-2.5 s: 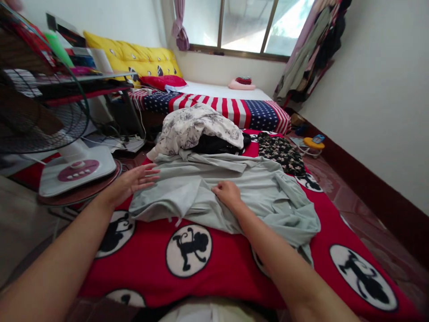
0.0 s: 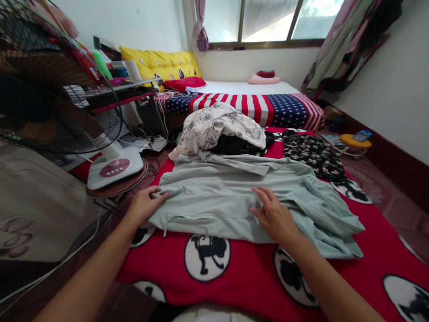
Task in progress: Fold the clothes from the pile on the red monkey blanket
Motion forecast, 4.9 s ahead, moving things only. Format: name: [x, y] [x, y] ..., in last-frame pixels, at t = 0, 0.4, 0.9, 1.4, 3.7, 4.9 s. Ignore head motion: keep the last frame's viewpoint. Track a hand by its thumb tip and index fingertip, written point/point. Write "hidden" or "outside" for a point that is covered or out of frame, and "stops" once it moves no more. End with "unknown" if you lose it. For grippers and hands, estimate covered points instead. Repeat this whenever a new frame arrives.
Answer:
pale green trousers: [245, 199] [246, 198] [243, 199] [237, 198] [226, 194] [235, 196]
left hand: [170, 194]/[165, 192] [173, 186]/[169, 183] [203, 215]/[206, 197] [233, 222]/[240, 207] unknown
right hand: [255, 210]/[251, 197] [270, 205]/[268, 203] [250, 224]/[246, 204] [317, 218]/[311, 209] [353, 211]/[346, 205] [340, 218]/[335, 215]

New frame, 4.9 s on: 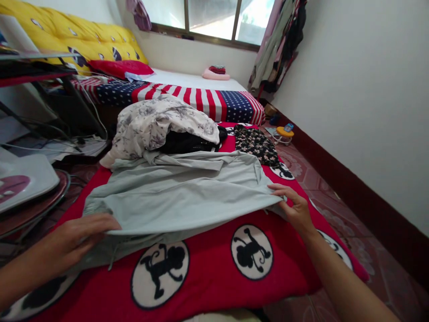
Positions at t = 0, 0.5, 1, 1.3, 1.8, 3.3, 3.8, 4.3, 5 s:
pale green trousers: [188, 199] [175, 206] [186, 201] [184, 191] [187, 196] [186, 193] [186, 194] [190, 207] [191, 204]
right hand: [275, 197]/[272, 195] [274, 182]/[274, 186] [250, 190]/[249, 183] [254, 171]/[254, 169] [269, 195]/[267, 193] [266, 187]/[280, 180] [267, 200]/[273, 202] [286, 224]/[289, 225] [253, 193]/[244, 188]

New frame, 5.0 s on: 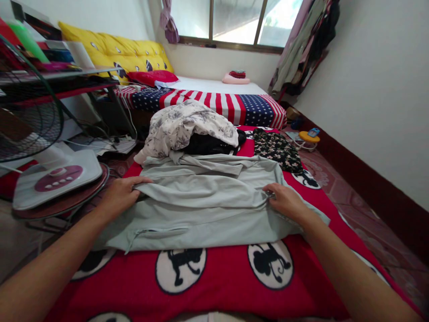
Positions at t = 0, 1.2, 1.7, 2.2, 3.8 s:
right hand: [272, 199]/[262, 193] [286, 204]/[284, 205] [299, 194]/[298, 196] [296, 200]/[301, 208] [238, 188]/[241, 190]

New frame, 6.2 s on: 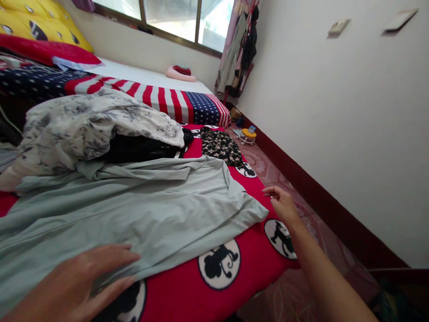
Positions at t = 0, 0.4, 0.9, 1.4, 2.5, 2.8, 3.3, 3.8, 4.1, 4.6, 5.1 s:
pale green trousers: [144, 219] [145, 217] [147, 218] [148, 218] [147, 220] [145, 220] [146, 220] [150, 217] [152, 215] [142, 222] [142, 222]
left hand: [124, 271]/[137, 255] [180, 229]/[189, 220] [180, 229]/[190, 220] [179, 230]/[190, 220] [180, 229]/[183, 205] [181, 229]/[183, 205] [184, 218]/[184, 197] [211, 198]/[208, 200] [206, 196]/[208, 195] [211, 207]/[212, 203] [119, 242]/[123, 213]
right hand: [269, 199]/[262, 193] [230, 195]/[234, 188] [249, 180]/[248, 178] [240, 190]/[250, 200] [237, 194]/[239, 197] [242, 199]/[246, 199] [253, 204]/[249, 191] [251, 198]/[253, 197] [251, 199]/[251, 201] [238, 201]/[234, 191] [208, 223]/[205, 203]

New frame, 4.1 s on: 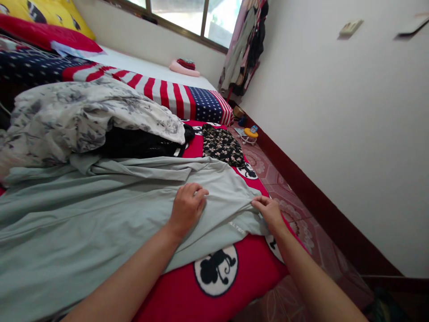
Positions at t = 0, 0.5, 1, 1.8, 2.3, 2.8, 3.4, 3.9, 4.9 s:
pale green trousers: [146, 217] [134, 225] [134, 225] [148, 217] [158, 250] [163, 240] [144, 249] [147, 255] [141, 260]
left hand: [205, 197]/[207, 195] [209, 208]/[210, 204] [111, 242]/[116, 211] outside/[60, 270] outside [152, 257]/[153, 226] [146, 258]/[151, 227] [137, 247]/[148, 223] outside
right hand: [251, 201]/[251, 203] [238, 204]/[235, 193] [205, 225]/[203, 204] [237, 218]/[217, 212] [246, 248]/[234, 238] [131, 202]/[119, 179] [208, 147]/[210, 146] [247, 185]/[256, 179] [220, 193]/[217, 186]

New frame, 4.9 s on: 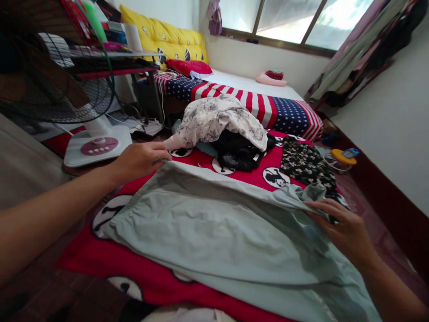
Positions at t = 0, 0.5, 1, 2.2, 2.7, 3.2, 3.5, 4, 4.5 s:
pale green trousers: [225, 231] [231, 236] [217, 238] [237, 217] [237, 217] [236, 222] [235, 223] [235, 221] [231, 222]
left hand: [165, 161]/[170, 162] [152, 200]/[158, 203] unknown
right hand: [308, 213]/[304, 205] [301, 243]/[295, 239] [296, 193]/[295, 184] [247, 212]/[247, 197] [254, 218]/[257, 214] [260, 227]/[258, 222] [261, 225]/[259, 214] [251, 214]/[246, 214] [288, 213]/[279, 198]

